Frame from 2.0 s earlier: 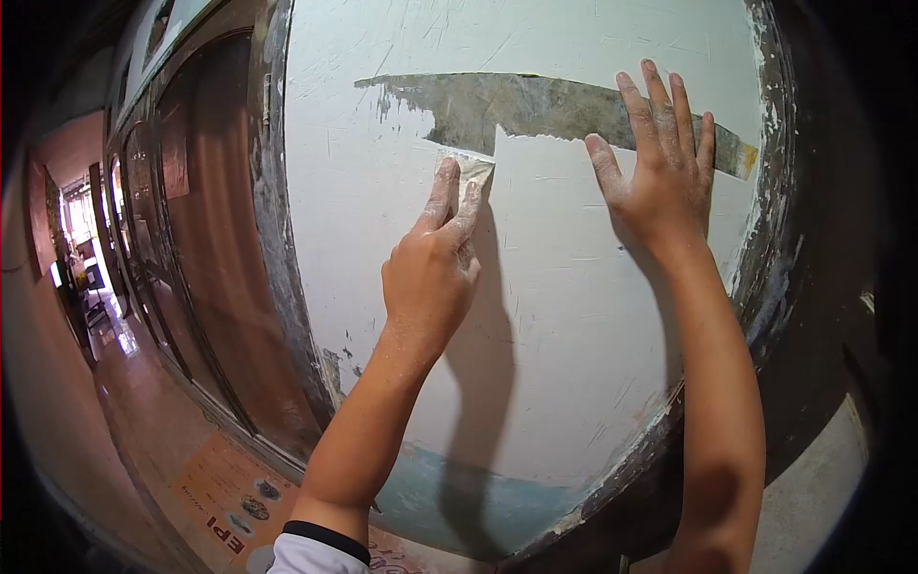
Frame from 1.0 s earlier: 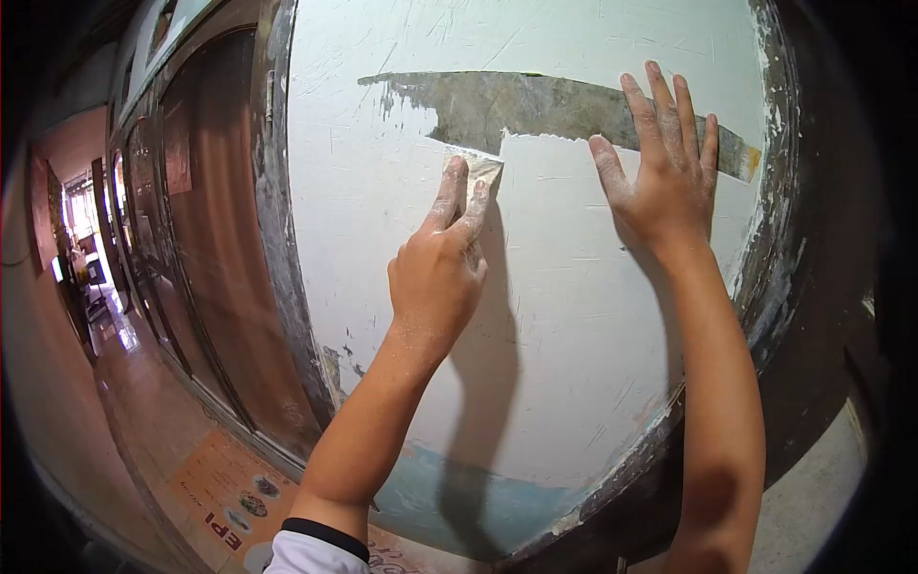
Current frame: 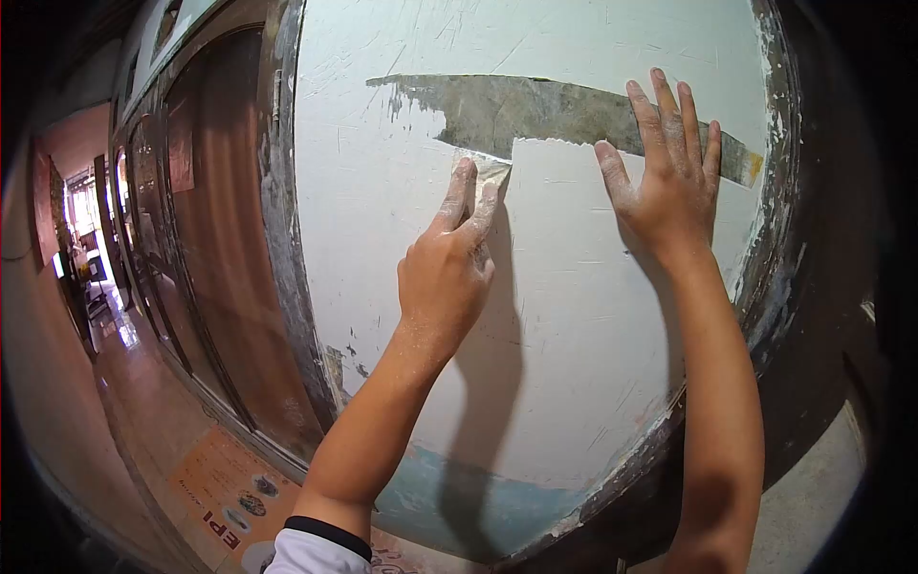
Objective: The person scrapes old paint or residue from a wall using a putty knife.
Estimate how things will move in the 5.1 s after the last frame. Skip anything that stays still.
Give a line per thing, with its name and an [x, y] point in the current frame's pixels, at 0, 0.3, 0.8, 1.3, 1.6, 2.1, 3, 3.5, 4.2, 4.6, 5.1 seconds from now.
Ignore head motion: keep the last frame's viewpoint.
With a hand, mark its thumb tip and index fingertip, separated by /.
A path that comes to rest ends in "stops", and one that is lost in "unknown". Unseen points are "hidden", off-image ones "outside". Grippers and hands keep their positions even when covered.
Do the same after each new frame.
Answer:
paint-crusted putty knife: [483, 181] [486, 161] [487, 180] [493, 147] [489, 180] [498, 149] [501, 161] [506, 158] [507, 167] [505, 164] [515, 148]
left hand: [464, 246]/[491, 190] [471, 222]/[499, 168] [469, 243]/[497, 189] [475, 207]/[502, 158] [470, 242]/[499, 188] [482, 212]/[507, 158] [484, 225]/[510, 170] [494, 216]/[518, 164] [492, 229]/[517, 180] [487, 222]/[515, 176] [496, 205]/[527, 158]

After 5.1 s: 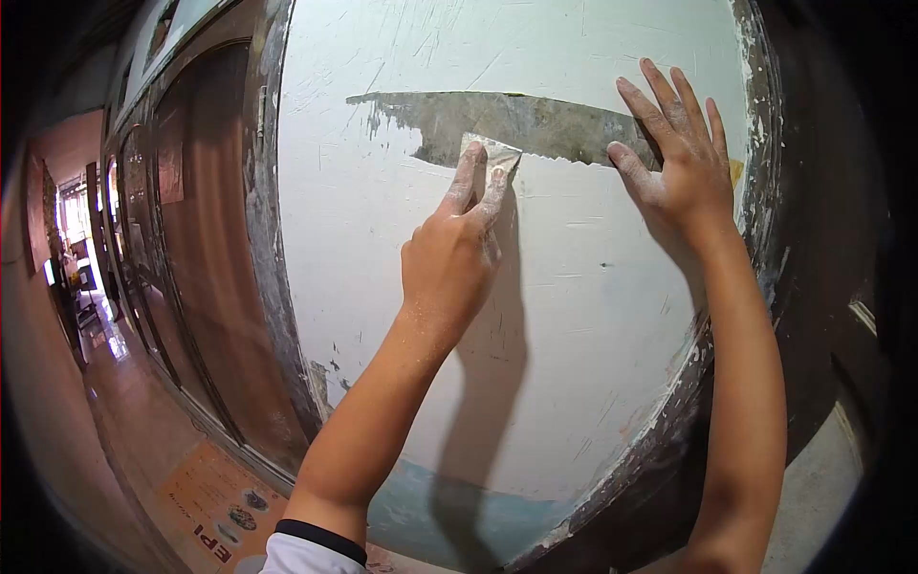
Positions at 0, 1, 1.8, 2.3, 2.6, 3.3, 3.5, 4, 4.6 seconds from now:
paint-crusted putty knife: [489, 165] [492, 182] [495, 180] [497, 183] [503, 165] [505, 164] [500, 181] [508, 163] [510, 167]
left hand: [471, 222]/[501, 174] [475, 243]/[500, 190] [475, 240]/[502, 192] [480, 241]/[507, 196] [482, 224]/[509, 174] [482, 220]/[511, 176] [480, 240]/[509, 197] [485, 222]/[513, 180] [487, 229]/[515, 189]

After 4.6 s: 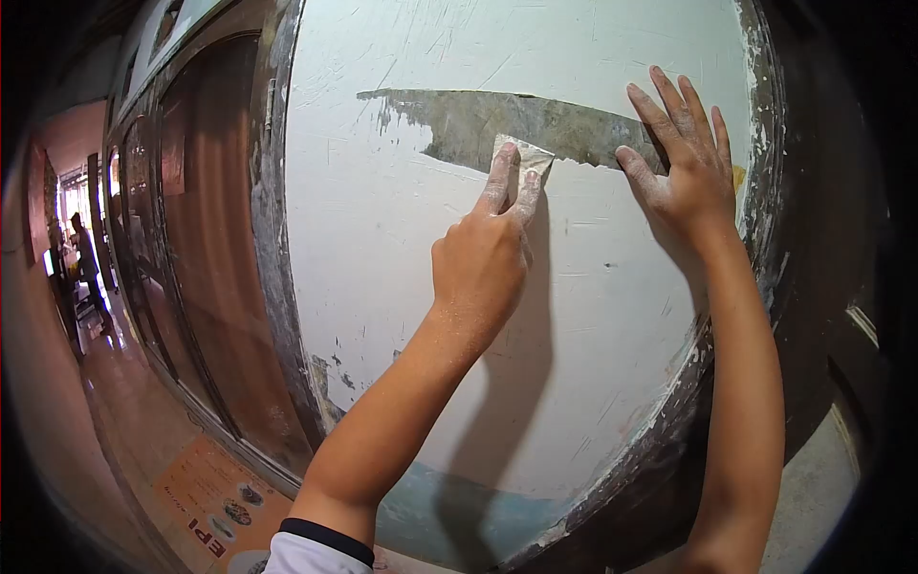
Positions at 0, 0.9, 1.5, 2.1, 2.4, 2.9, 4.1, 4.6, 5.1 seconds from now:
paint-crusted putty knife: [521, 166] [522, 174] [526, 172] [533, 161] [528, 157] [552, 180] [611, 200] [607, 202] [603, 209]
left hand: [497, 226]/[525, 188] [497, 235]/[529, 190] [501, 232]/[531, 190] [510, 222]/[540, 174] [507, 223]/[528, 162] [534, 165]/[510, 129] [447, 196]/[445, 146] [446, 197]/[446, 150] unknown

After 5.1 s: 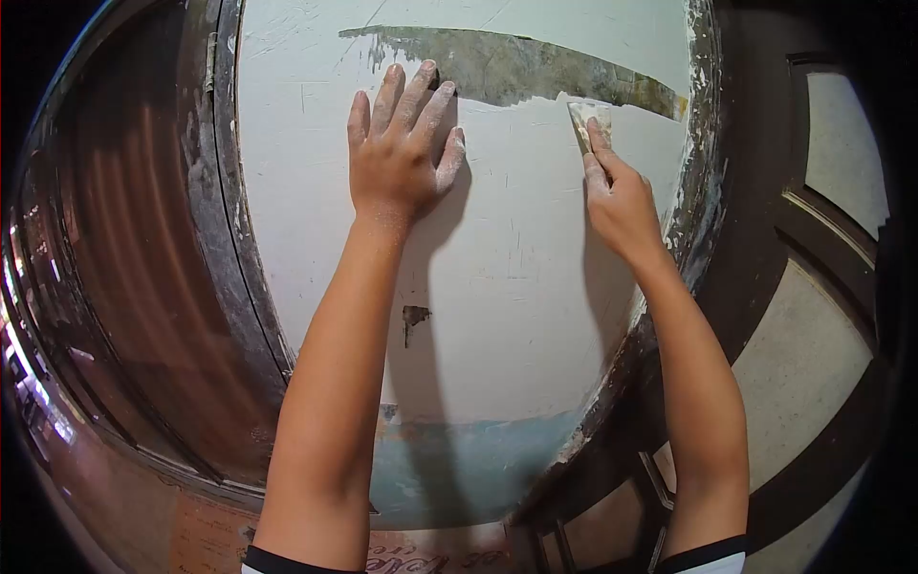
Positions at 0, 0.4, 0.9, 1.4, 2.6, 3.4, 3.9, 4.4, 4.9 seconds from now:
right hand: [588, 160]/[586, 123] [584, 151]/[582, 118] [583, 152]/[581, 115] [583, 161]/[578, 124] [575, 156]/[574, 122] [576, 158]/[574, 123] [586, 162]/[581, 125] [594, 152]/[594, 120] [595, 142]/[594, 112]

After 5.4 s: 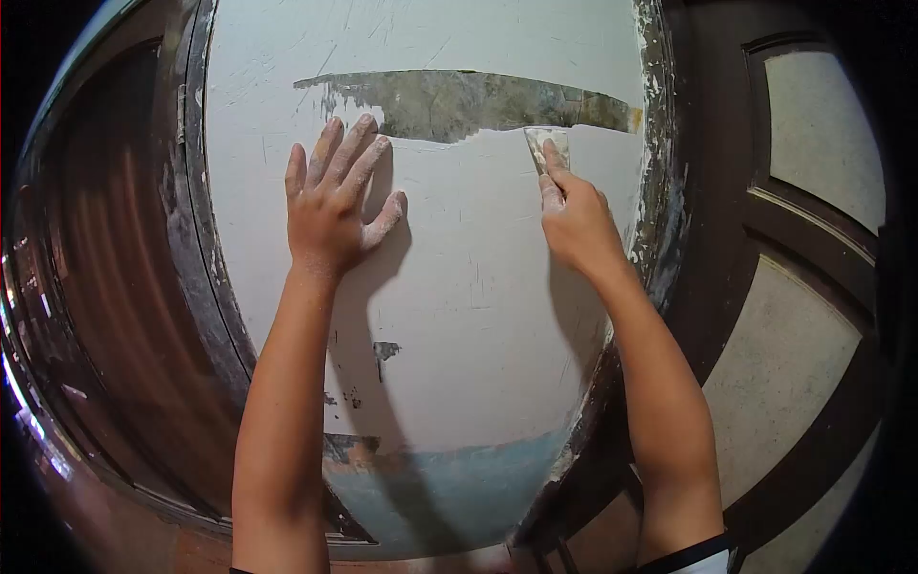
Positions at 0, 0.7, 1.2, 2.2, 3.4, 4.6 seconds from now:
paint-crusted putty knife: [549, 156] [551, 151] [546, 153] [539, 156] [533, 155] [526, 155]
right hand: [548, 181]/[544, 148] [555, 180]/[544, 157] [552, 190]/[538, 149] [544, 190]/[531, 156] [538, 186]/[530, 150] [528, 188]/[520, 170]

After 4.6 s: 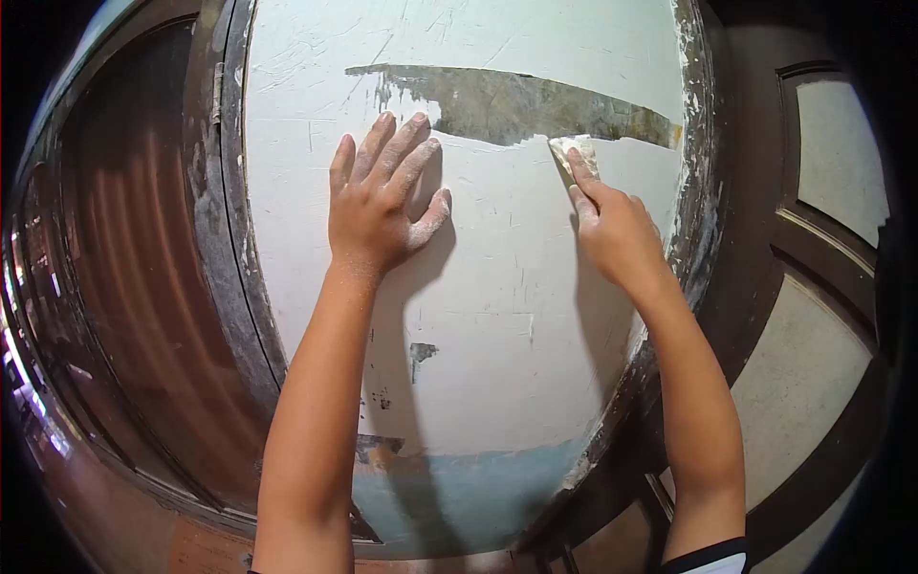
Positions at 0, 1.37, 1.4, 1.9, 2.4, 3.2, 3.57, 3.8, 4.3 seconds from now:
paint-crusted putty knife: [577, 164] [571, 169] [571, 167] [569, 161] [566, 164] [558, 164] stops
left hand: [434, 192]/[434, 146] [432, 191]/[430, 147] [432, 191]/[430, 147] [429, 191]/[429, 147] [434, 191]/[424, 125] stops
right hand: [579, 197]/[569, 178] [575, 206]/[567, 165] [575, 208]/[567, 166] [570, 199]/[561, 159] [572, 205]/[559, 162] [567, 211]/[553, 169] [564, 209]/[551, 175] [562, 205]/[549, 162] [561, 208]/[549, 164]

